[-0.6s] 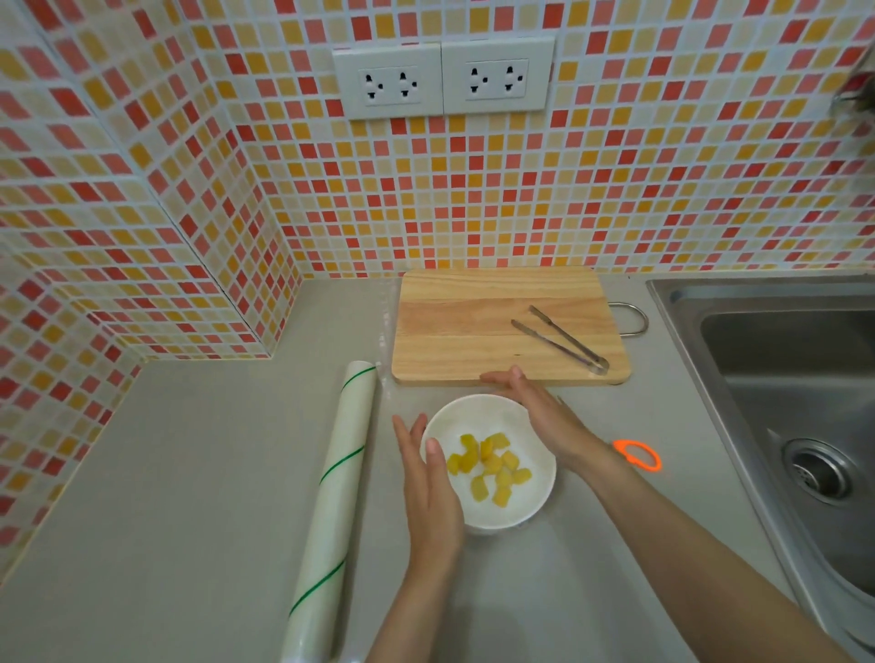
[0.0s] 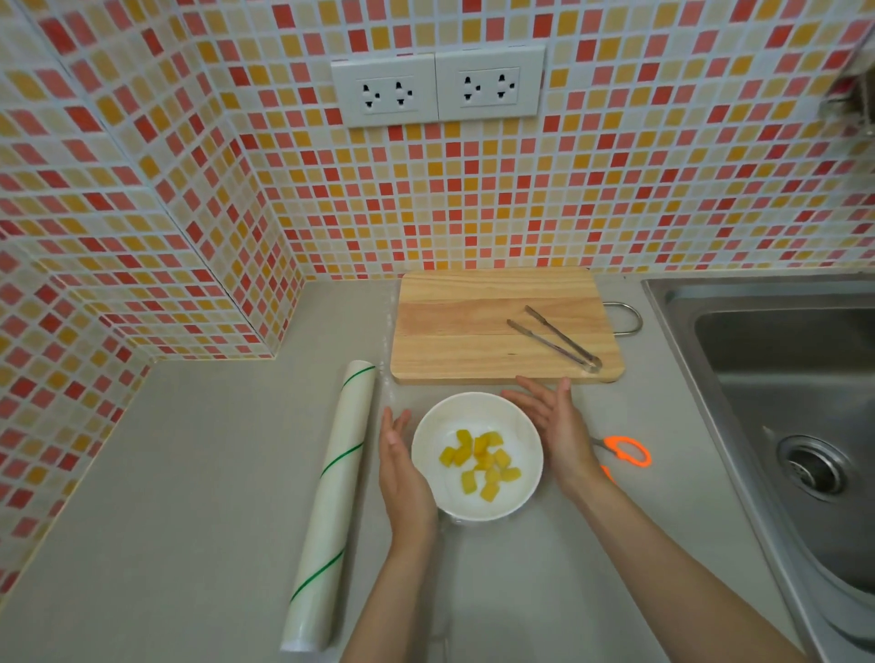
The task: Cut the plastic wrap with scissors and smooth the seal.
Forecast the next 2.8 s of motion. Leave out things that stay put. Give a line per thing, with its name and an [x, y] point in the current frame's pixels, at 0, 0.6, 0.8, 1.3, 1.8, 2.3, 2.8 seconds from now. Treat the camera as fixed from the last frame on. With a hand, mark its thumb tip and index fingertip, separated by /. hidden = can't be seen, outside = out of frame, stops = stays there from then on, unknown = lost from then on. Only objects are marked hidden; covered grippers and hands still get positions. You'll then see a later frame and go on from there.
white bowl with yellow fruit pieces: [477, 457] [490, 447] [492, 442] [491, 435] stops
clear plastic wrap sheet: [472, 442] [489, 436] [492, 432] [491, 425] [495, 421] stops
left hand: [389, 431]/[391, 404] [417, 451]/[437, 427] [407, 437]/[436, 413] [434, 447]/[408, 424] [427, 406]/[433, 381] [420, 399]/[455, 384] [431, 394]/[464, 380]
right hand: [560, 372]/[511, 376] [561, 426]/[527, 412] [562, 437]/[534, 419] [520, 353]/[488, 358] [547, 392]/[533, 369] [540, 367]/[511, 359] [544, 374]/[511, 371]

